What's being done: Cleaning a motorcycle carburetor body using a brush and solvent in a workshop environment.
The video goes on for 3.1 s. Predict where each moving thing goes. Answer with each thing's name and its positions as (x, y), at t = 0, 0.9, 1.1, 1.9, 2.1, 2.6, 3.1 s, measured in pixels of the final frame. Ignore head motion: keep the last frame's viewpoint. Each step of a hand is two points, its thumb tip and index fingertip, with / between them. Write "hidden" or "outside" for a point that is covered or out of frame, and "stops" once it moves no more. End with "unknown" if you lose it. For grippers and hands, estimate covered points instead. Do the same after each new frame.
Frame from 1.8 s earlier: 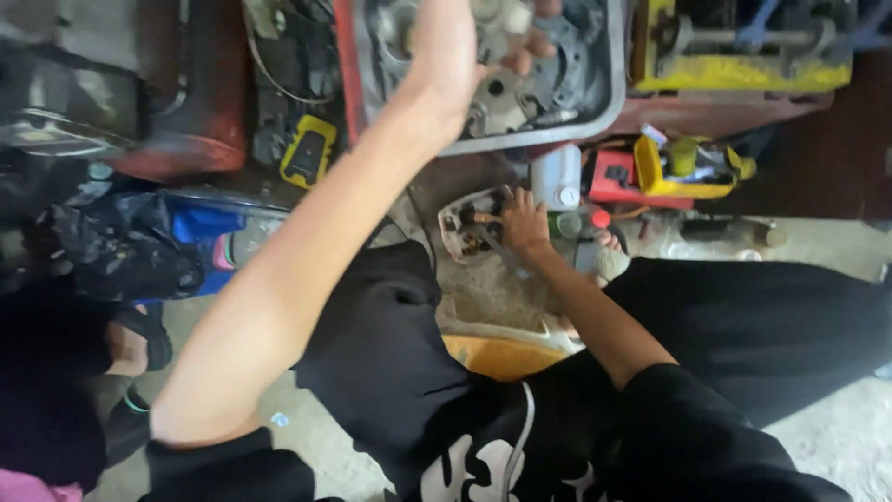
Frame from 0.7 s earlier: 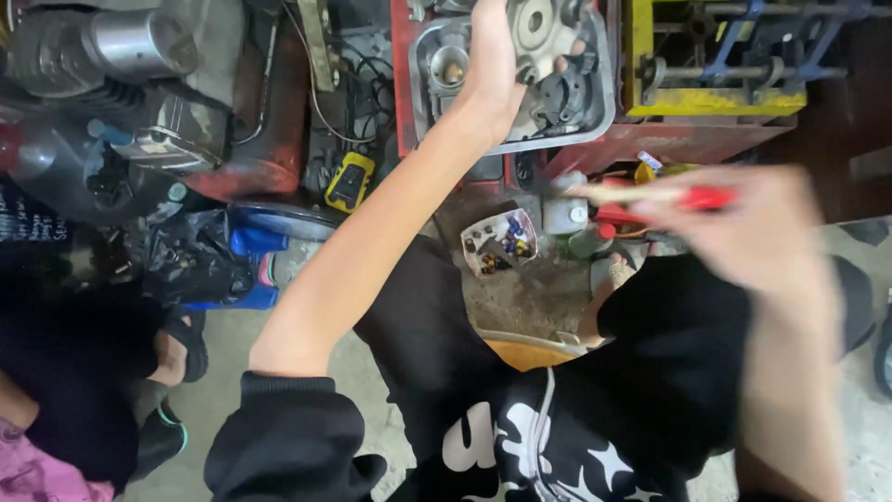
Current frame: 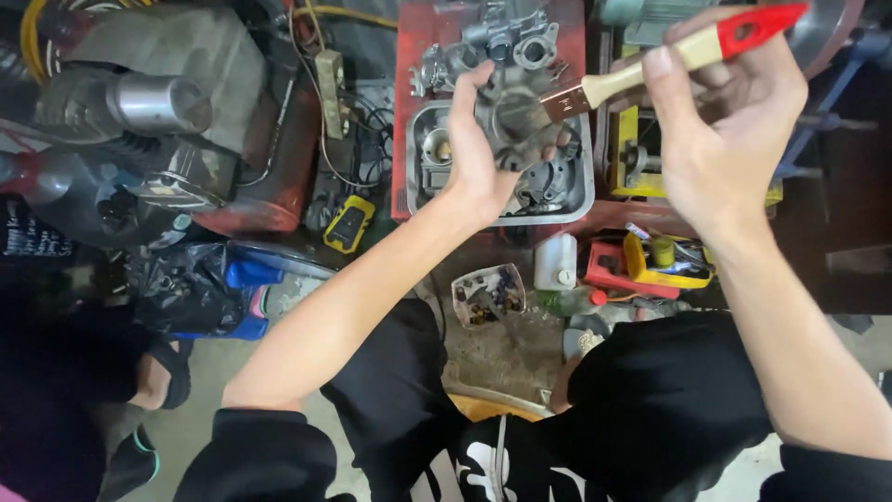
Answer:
round lobed metal plate with center hole: (520, 114) (533, 118) (540, 121) (545, 111) (543, 111) (548, 117) (540, 115)
paintbrush with red-tipped wooden handle: (641, 72) (681, 76) (651, 109) (694, 103) (696, 70) (672, 103) (700, 97)
left hand: (488, 70)/(552, 84) (503, 65)/(576, 90) (511, 67)/(575, 100) (511, 57)/(577, 94) stops
right hand: (654, 43)/(666, 43) (685, 64)/(751, 45) (638, 97)/(667, 91) (720, 91)/(724, 89) (718, 68)/(746, 47) (661, 90)/(678, 78) (705, 75)/(774, 77)

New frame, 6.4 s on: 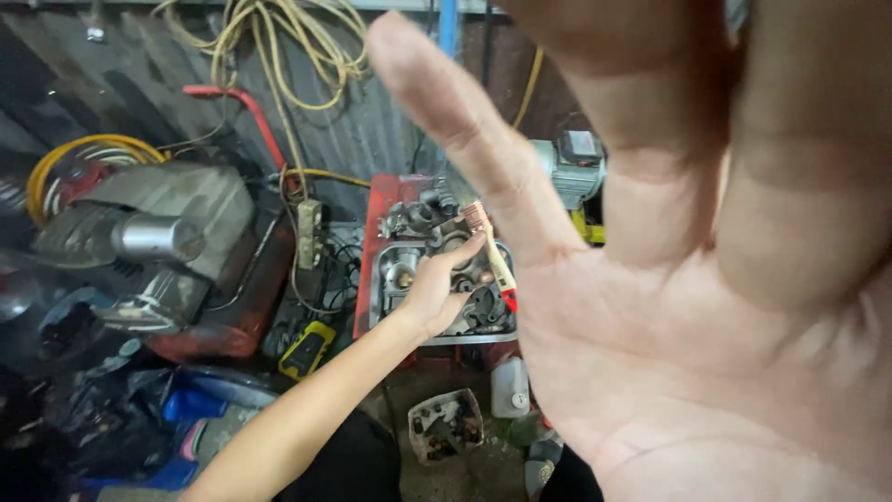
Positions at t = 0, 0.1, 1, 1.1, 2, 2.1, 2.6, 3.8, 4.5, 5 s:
round lobed metal plate with center hole: (461, 254) (461, 255) (468, 277) (464, 273) (464, 258) (468, 258) (469, 262) (475, 251) (468, 241) (474, 246)
paintbrush with red-tipped wooden handle: (489, 248) (488, 245) (498, 266) (499, 269) (583, 236) (545, 258) (571, 249) (566, 247) (531, 288) (541, 274)
left hand: (485, 234)/(490, 239) (485, 234)/(495, 241) (480, 252)/(474, 270) (485, 243)/(496, 240) (416, 213)/(501, 233) (423, 217)/(514, 233) (437, 227)/(507, 242) (453, 228)/(495, 235) (446, 224)/(453, 193) (460, 233)/(476, 217)

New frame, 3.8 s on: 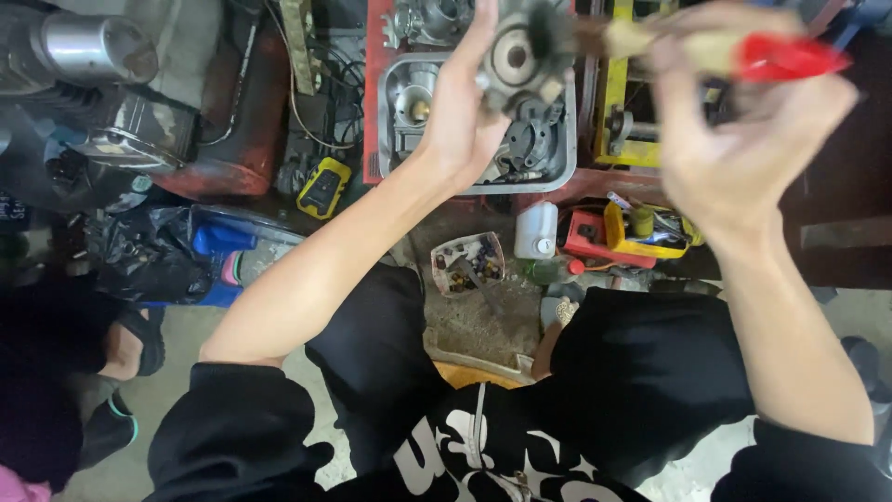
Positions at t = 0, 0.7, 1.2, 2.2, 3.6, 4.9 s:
round lobed metal plate with center hole: (517, 57) (507, 42) (515, 50) (510, 65) (518, 71) (488, 66)
paintbrush with red-tipped wooden handle: (676, 47) (601, 120) (623, 96) (722, 19) (741, 44) (561, 114)
left hand: (485, 11)/(551, 29) (475, 7)/outside (497, 23)/outside (526, 54)/(549, 68) (489, 32)/(547, 87) (446, 19)/(546, 38)
right hand: (664, 33)/(669, 40) (625, 121)/(591, 117) (654, 116)/(618, 105) (775, 43)/(772, 11) (745, 57)/(742, 33) (603, 120)/(554, 125)

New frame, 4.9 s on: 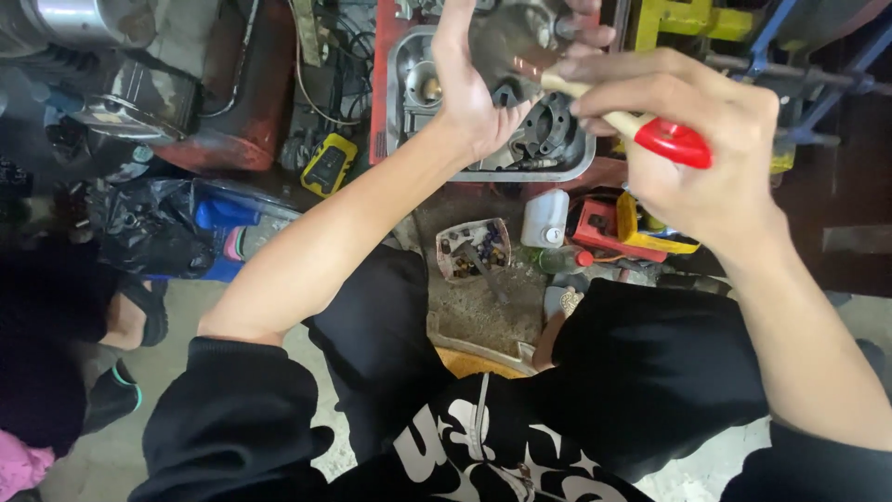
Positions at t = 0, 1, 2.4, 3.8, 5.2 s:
round lobed metal plate with center hole: (513, 42) (533, 46) (544, 54) (548, 49) (544, 62)
paintbrush with red-tipped wooden handle: (592, 100) (741, 14) (697, 72) (799, 7) hidden
left hand: outside/(579, 12) outside outside outside outside/(546, 5)
right hand: (638, 108)/(584, 112) (731, 17)/(779, 4) (692, 66)/(678, 67) (777, 13)/(846, 5) unknown

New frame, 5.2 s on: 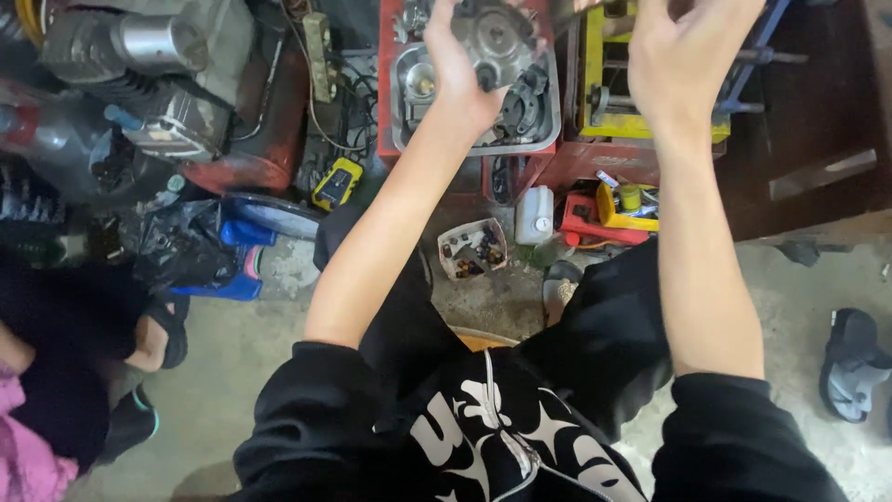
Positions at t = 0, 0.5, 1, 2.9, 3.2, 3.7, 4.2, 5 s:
round lobed metal plate with center hole: (498, 39) (474, 42) (482, 52) (509, 33) (485, 40) (489, 50) (484, 44) (481, 45)
paintbrush with red-tipped wooden handle: hidden (558, 2) hidden (554, 60) (589, 27) (537, 60) (536, 67) (526, 79)
left hand: outside/(495, 4) (446, 13)/(474, 24) (455, 11)/(474, 3) (471, 12)/(498, 23) (456, 13)/(492, 1) (461, 23)/(478, 28) (450, 22)/(473, 29) (453, 14)/(480, 20)

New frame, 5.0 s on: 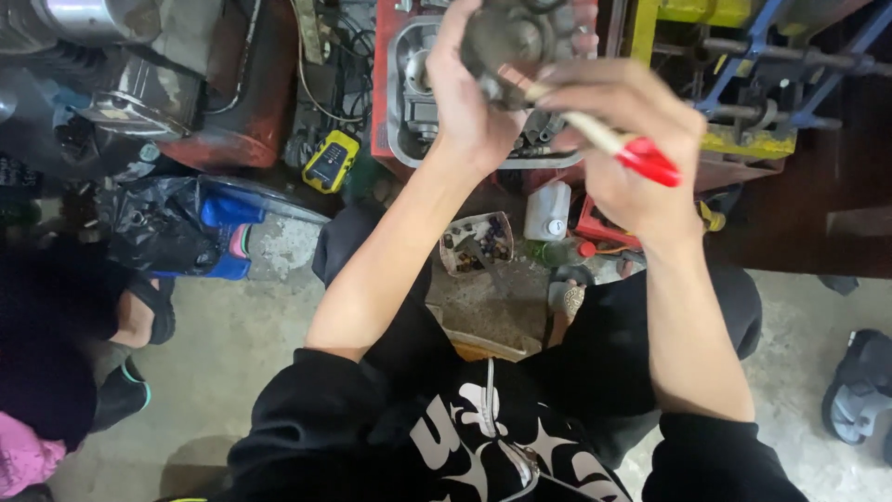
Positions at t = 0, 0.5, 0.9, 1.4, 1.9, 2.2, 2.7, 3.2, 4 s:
paintbrush with red-tipped wooden handle: (571, 114) (594, 116) (574, 131) (616, 118) (605, 108) (623, 114) (560, 128) (622, 95) (671, 66)
left hand: (474, 0)/(513, 12) outside/(523, 1) outside outside outside outside/(508, 14) (456, 1)/outside outside (456, 16)/outside
right hand: (571, 109)/(556, 104) (612, 115)/(564, 109) (567, 127)/(549, 122) (609, 114)/(576, 111) (585, 102)/(576, 104) (589, 108)/(580, 107) (553, 123)/(552, 122) (607, 84)/(594, 84) (659, 53)/(653, 46)

